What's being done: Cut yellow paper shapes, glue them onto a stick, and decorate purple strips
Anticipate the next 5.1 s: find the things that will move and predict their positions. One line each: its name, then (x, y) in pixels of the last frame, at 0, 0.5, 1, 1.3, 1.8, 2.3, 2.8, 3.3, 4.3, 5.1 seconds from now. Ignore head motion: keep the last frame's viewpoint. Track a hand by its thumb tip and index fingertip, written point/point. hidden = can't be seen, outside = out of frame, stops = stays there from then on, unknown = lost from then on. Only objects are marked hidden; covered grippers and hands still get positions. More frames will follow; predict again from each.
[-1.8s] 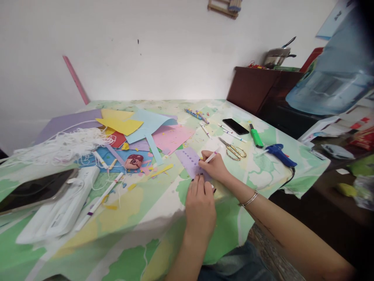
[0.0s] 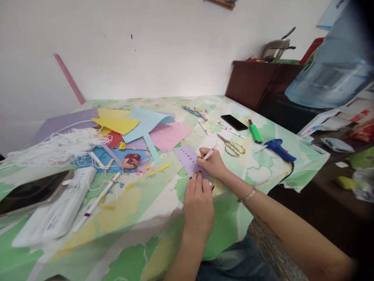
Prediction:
white marker with purple band: (208, 155) (208, 155) (207, 156) (208, 156) (213, 158) (216, 160) stops
right hand: (201, 160)/(209, 160) (199, 161)/(208, 161) (199, 159)/(208, 160) (200, 161)/(208, 161) (202, 161)/(210, 163) (204, 165)/(213, 165) stops

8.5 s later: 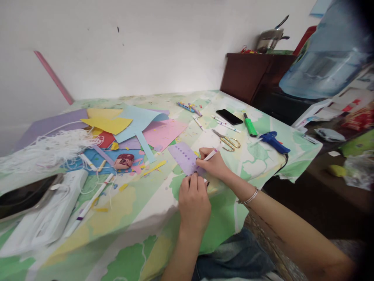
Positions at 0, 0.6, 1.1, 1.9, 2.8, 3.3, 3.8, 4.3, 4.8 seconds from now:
light purple paper rectangle: (186, 160) (186, 160) (186, 160) (186, 160) (186, 160) (186, 160) (186, 160) (187, 150) (186, 137)
white marker with purple band: (210, 155) (210, 155) (229, 155) (222, 161) (205, 135) (208, 135) stops
small white marker cap: hidden hidden (195, 178) (194, 176) (201, 130) stops
green utility knife: (250, 126) (250, 126) (250, 126) (250, 126) (250, 126) (251, 127) (250, 120) (248, 111) (243, 116)
left hand: (203, 183)/(203, 183) (204, 183)/(203, 182) (196, 180)/(198, 177) (197, 176)/(199, 176) unknown
right hand: (200, 162)/(208, 161) (200, 161)/(209, 161) (215, 149)/(216, 157) (206, 162)/(214, 168) (217, 132)/(203, 128) (245, 122)/(248, 119) unknown

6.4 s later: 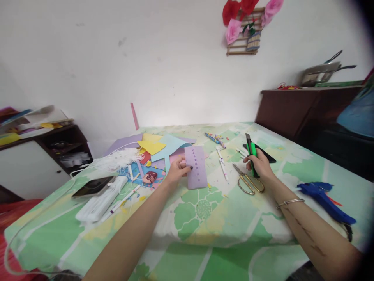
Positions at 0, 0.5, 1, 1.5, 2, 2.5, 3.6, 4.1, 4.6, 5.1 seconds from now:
light purple paper rectangle: (196, 167) (190, 162) (200, 200) (206, 202) (207, 194) (210, 183) (214, 184) stops
white marker with purple band: (223, 169) (223, 169) (223, 169) (223, 169) (224, 168) (221, 154) (216, 160) (220, 145) (220, 149) (212, 154)
small white marker cap: (221, 162) (221, 162) (221, 162) (221, 162) (221, 161) (225, 143) (204, 170) (203, 174) hidden hidden
green utility knife: (252, 156) (250, 155) (277, 150) (281, 165) stops
left hand: (194, 167)/(190, 159) (192, 171)/(195, 165) (204, 235)/(206, 207) (210, 233)/(209, 211) (211, 216)/(213, 200) (214, 184)/(212, 188) (206, 174)/(203, 183) (205, 179)/(207, 184) (217, 200)/(214, 198) (218, 199)/(215, 197)
right hand: (248, 157)/(248, 153) (245, 158)/(247, 155) (266, 158)/(275, 150) (246, 159)/(242, 157) (223, 168)/(226, 167) (222, 156)/(222, 160) (210, 160)/(219, 173) (219, 151)/(216, 157) (214, 159)/(217, 161) (204, 164)/(208, 166)

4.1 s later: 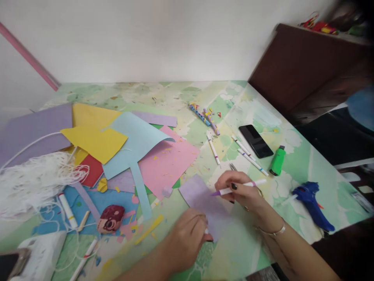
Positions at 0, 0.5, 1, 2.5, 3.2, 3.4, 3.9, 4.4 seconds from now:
white marker with purple band: (240, 187) (232, 181) (215, 180) (217, 189) (221, 186) (226, 187) (245, 194) (242, 206)
small white marker cap: (206, 231) hidden hidden hidden hidden hidden (171, 189) (171, 189)
light blue paper strip: (141, 190) (141, 190) (141, 190) (141, 190) (141, 190) (141, 190) (145, 202) (138, 201)
left hand: (208, 231)/(208, 230) (219, 242)/(213, 232) (220, 237)/(215, 230) (208, 224)/(202, 218) (206, 217)/(201, 215) (200, 209)/(198, 206) (143, 178)/(137, 173) (142, 185)/(137, 183)
right hand: (231, 185)/(223, 190) (216, 185)/(220, 185) (199, 186)/(205, 188) (199, 184)/(207, 189) (200, 178)/(206, 180) (205, 176)/(208, 177) (223, 173)/(217, 178) (223, 190)/(225, 195)

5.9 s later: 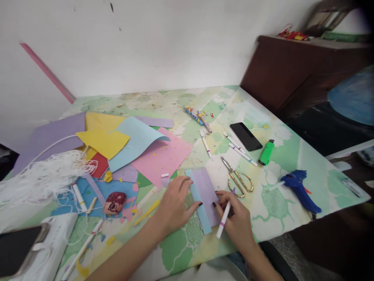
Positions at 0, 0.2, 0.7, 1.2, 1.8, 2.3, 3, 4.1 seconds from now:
white marker with purple band: (224, 219) (224, 216) (224, 214) (223, 214) (223, 214) (223, 215) (263, 209) (213, 168)
left hand: (198, 201)/(194, 185) (202, 216)/(196, 183) (203, 219)/(197, 183) stops
right hand: (217, 204)/(221, 207) (217, 203)/(221, 206) (217, 202)/(220, 204) (216, 203)/(220, 205) (217, 203)/(220, 204) (217, 204)/(220, 205) (240, 186)/(226, 179) (199, 168)/(206, 172)

